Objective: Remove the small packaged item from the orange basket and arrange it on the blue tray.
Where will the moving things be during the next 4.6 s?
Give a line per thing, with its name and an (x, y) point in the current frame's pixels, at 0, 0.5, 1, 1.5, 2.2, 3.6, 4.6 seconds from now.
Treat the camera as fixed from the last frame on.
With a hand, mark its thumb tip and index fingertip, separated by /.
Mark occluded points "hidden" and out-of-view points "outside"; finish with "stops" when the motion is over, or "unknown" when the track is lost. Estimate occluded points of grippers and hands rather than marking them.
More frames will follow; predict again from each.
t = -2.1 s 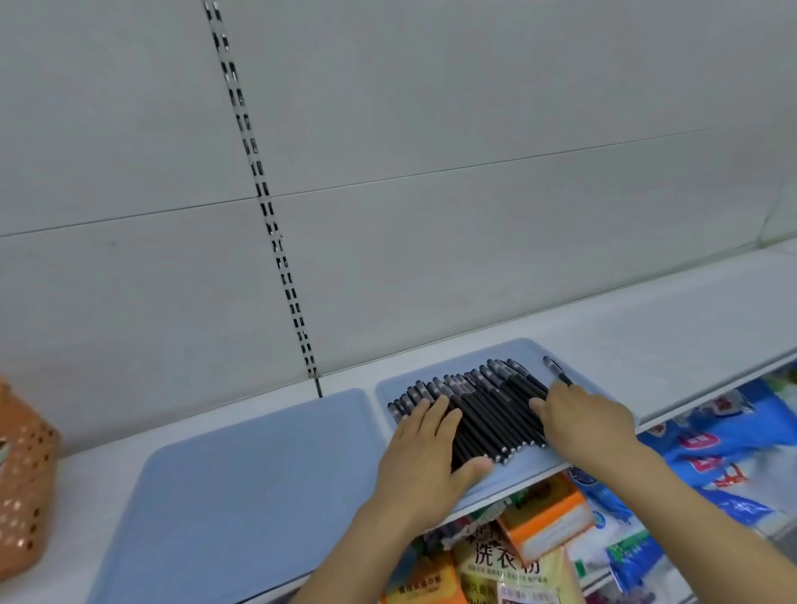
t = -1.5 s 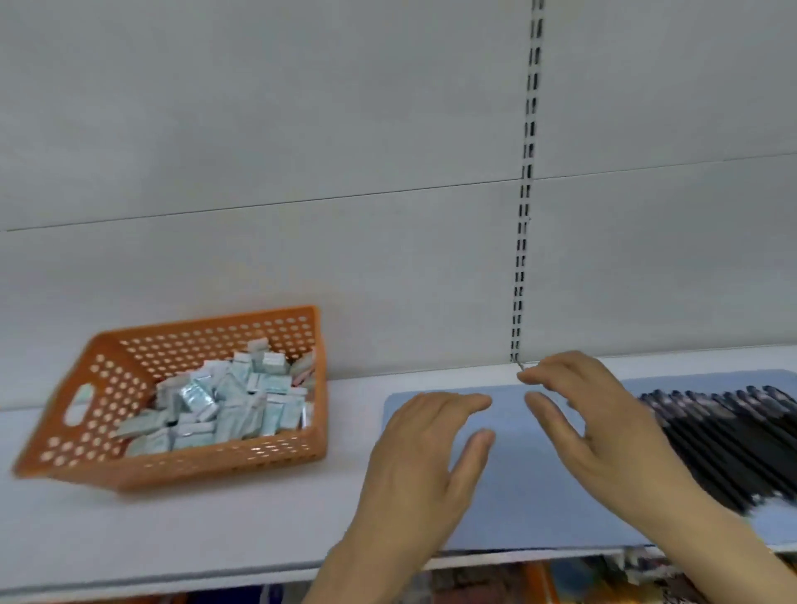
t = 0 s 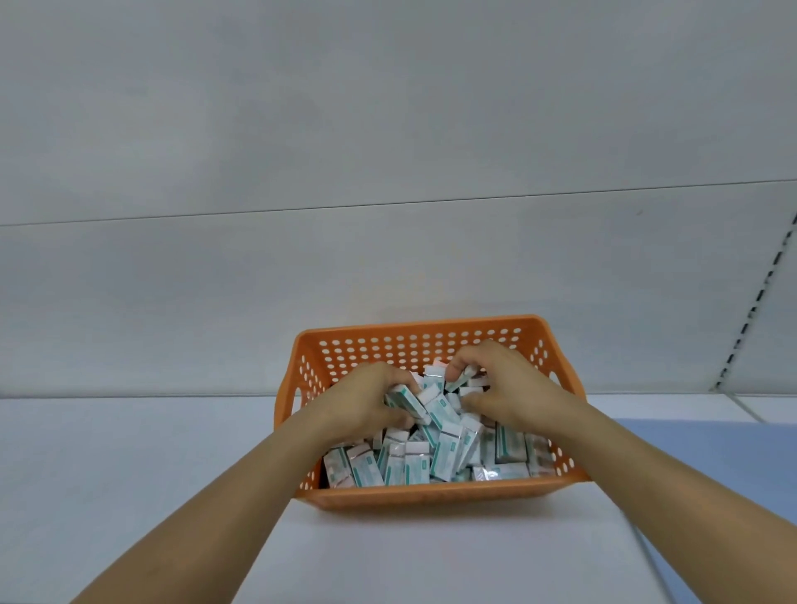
first handful of green-white erasers: (407, 402) (508, 348) (698, 479) (663, 481) (656, 493) (666, 496) hidden
second handful of green-white erasers: (466, 382) (586, 363) (787, 483) (722, 487) (768, 506) (763, 506) hidden
left hand: (414, 419)/(428, 403) (529, 366)/(537, 349) (698, 490)/(719, 471) (661, 457)/(654, 442) (656, 496)/(660, 470) (658, 487)/(649, 459) (478, 455)/(460, 396)
right hand: (460, 398)/(443, 376) (576, 384)/(583, 363) (766, 500)/(770, 478) (725, 490)/(722, 475) (774, 515)/(732, 496) (792, 516)/(776, 501) (499, 429)/(482, 406)

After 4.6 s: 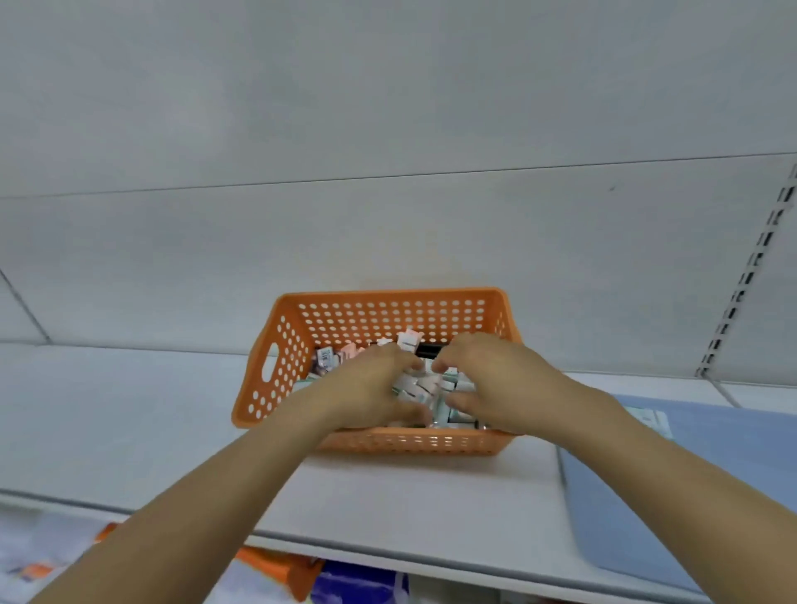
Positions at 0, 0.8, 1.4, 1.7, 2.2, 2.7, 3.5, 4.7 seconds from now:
third handful of green-white erasers: hidden (403, 389) (606, 427) (685, 520) (663, 528) (652, 509) (617, 469) (610, 460)
fourth handful of green-white erasers: hidden (433, 369) (651, 352) (728, 468) (695, 495) (676, 487) (676, 485) (749, 461)
left hand: (428, 411)/(423, 360) (408, 392)/(405, 378) (617, 394)/(607, 387) (705, 493)/(683, 482) (631, 508)/(657, 474) (605, 462)/(619, 453) (614, 448)/(604, 415) (615, 481)/(600, 411)
right hand: (444, 388)/(434, 368) (437, 370)/(441, 375) (657, 354)/(668, 374) (751, 466)/(777, 488) (702, 510)/(664, 465) (682, 489)/(682, 473) (640, 509)/(644, 438) (638, 452)/(637, 397)

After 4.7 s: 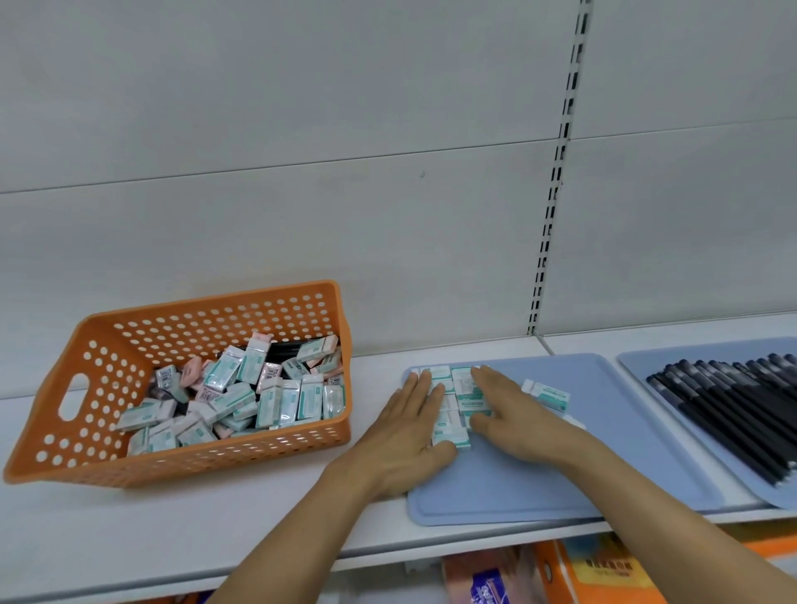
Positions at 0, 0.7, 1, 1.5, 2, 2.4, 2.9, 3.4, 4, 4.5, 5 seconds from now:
fourth handful of green-white erasers: (548, 400) (551, 411) (556, 409) (521, 454) (545, 400) (488, 479) (451, 474) stops
fifth handful of green-white erasers: hidden hidden hidden hidden hidden hidden hidden (234, 416) (251, 410) (234, 367) (256, 322)
sixth handful of green-white erasers: hidden hidden hidden hidden hidden hidden hidden (278, 407) (259, 372) (292, 313) (366, 300)
left hand: (449, 441)/(440, 380) (491, 428)/(452, 367) (481, 409)/(490, 377) (453, 403)/(470, 379) (442, 446)/(456, 397) (418, 461)/(439, 414) (231, 369)/(249, 336) (217, 437)/(255, 394) (236, 406)/(254, 392) (219, 360)/(229, 352) (252, 312)/(261, 322)
right hand: (469, 411)/(470, 362) (528, 434)/(528, 378) (555, 434)/(542, 395) (510, 453)/(510, 435) (550, 409)/(551, 387) (496, 477)/(473, 457) (339, 381)/(320, 373) (307, 409)/(252, 395) (266, 363)/(245, 363) (302, 314)/(290, 299) (372, 306)/(365, 294)

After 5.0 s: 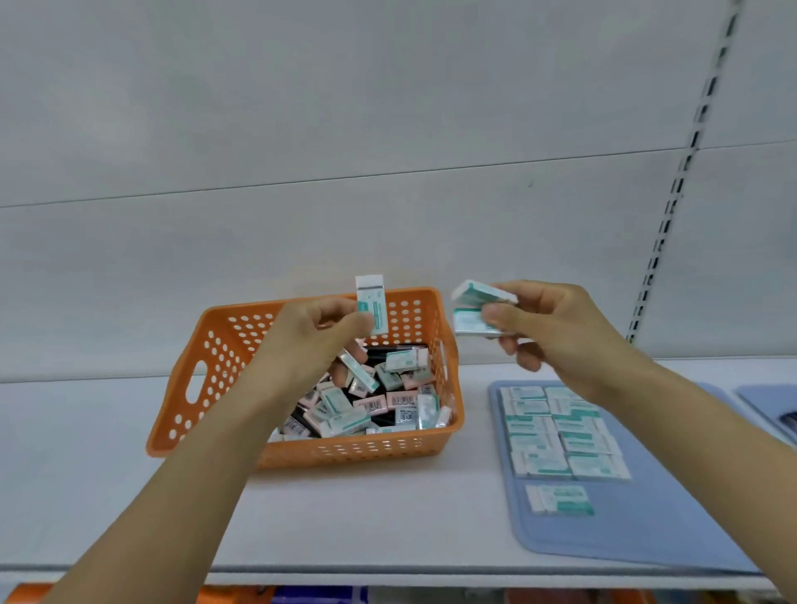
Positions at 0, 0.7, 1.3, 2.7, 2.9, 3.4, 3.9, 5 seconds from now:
fifth handful of green-white erasers: (367, 324) (529, 353) (559, 428) (556, 488) stops
sixth handful of green-white erasers: (482, 309) (546, 378) (629, 496) (618, 512) stops
seventh handful of green-white erasers: hidden hidden hidden hidden hidden hidden (320, 372) (387, 328)
left hand: (369, 314)/(375, 325) (535, 342)/(545, 353) (568, 417)/(582, 433) (572, 519)/(571, 479) (569, 488)/(548, 435) (419, 396)/(431, 375) (321, 389)/(333, 350) (405, 342)/(405, 323)
right hand: (485, 315)/(477, 303) (557, 372)/(574, 404) (639, 479)/(613, 459) (619, 485)/(608, 472) (547, 404)/(538, 380) (513, 352)/(500, 342) (353, 362)/(336, 347) (445, 307)/(442, 324)

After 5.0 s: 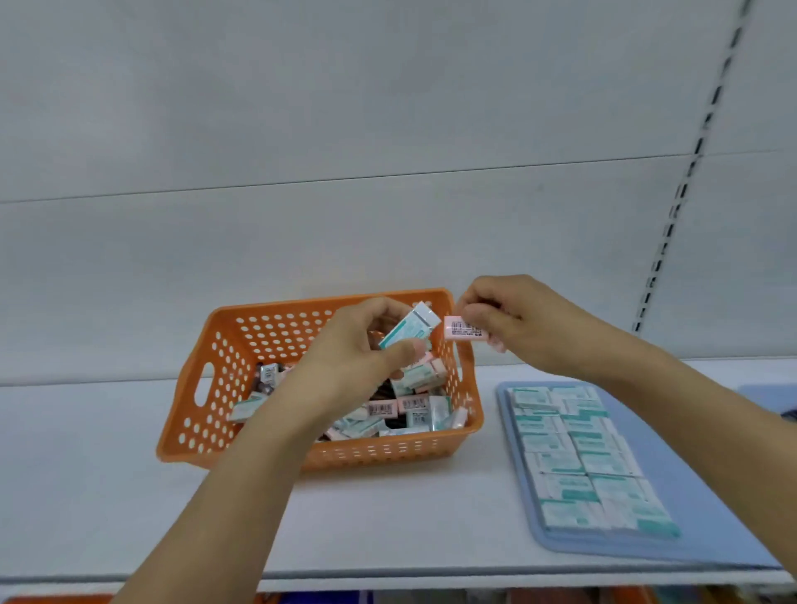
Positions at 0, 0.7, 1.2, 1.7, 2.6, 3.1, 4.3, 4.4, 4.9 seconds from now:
seventh handful of green-white erasers: (410, 328) (590, 404) (574, 390) (549, 379) (537, 389) (528, 391) stops
pink eraser with barcode: (467, 329) (661, 414) (659, 413) (657, 413) (656, 403) (655, 399) stops
small green eraser with barcode: hidden (605, 420) (594, 406) (682, 439) (686, 442) (684, 415) hidden hidden hidden
left hand: (425, 342)/(425, 323) (609, 411)/(598, 401) (581, 391)/(584, 385) (555, 377)/(563, 377) (535, 388)/(528, 367) (625, 402)/(616, 372) (312, 423)/(330, 368) (311, 419)/(327, 379) (314, 402)/(318, 389)
right hand: (463, 307)/(461, 324) (688, 425)/(679, 413) (626, 390)/(613, 381) (681, 419)/(675, 417) (601, 381)/(585, 354) (677, 418)/(659, 394) (360, 443)/(307, 402) (356, 444)/(308, 411) (359, 421)/(338, 408)

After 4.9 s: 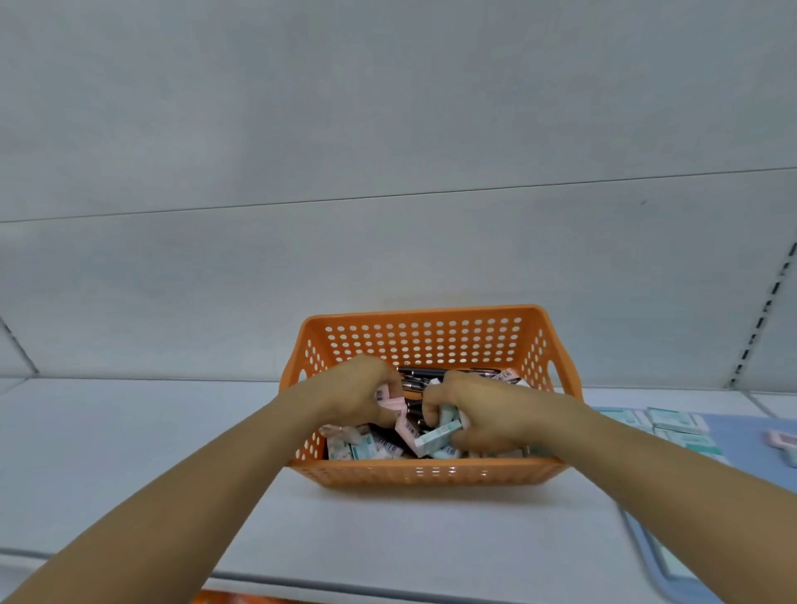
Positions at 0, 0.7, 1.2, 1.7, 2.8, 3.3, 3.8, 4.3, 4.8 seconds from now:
handful of pink erasers: (394, 408) (697, 374) (744, 435) outside hidden outside stops
handful of mixed erasers: (440, 432) (719, 404) (714, 482) (714, 482) (714, 482) (658, 445) (720, 479) (704, 466) (751, 495)
left hand: (398, 416)/(401, 402) (699, 384)/(686, 374) (718, 410)/(730, 426) outside (699, 458)/(689, 434) (704, 515)/(661, 463) (644, 437)/(622, 424) (624, 431)/(622, 405) (643, 437)/(645, 396)
right hand: (447, 438)/(426, 423) (741, 431)/(730, 405) (739, 487)/(712, 444) outside outside (653, 451)/(663, 427) (756, 418)/(775, 418) (696, 431)/(676, 398) (745, 495)/(704, 464)

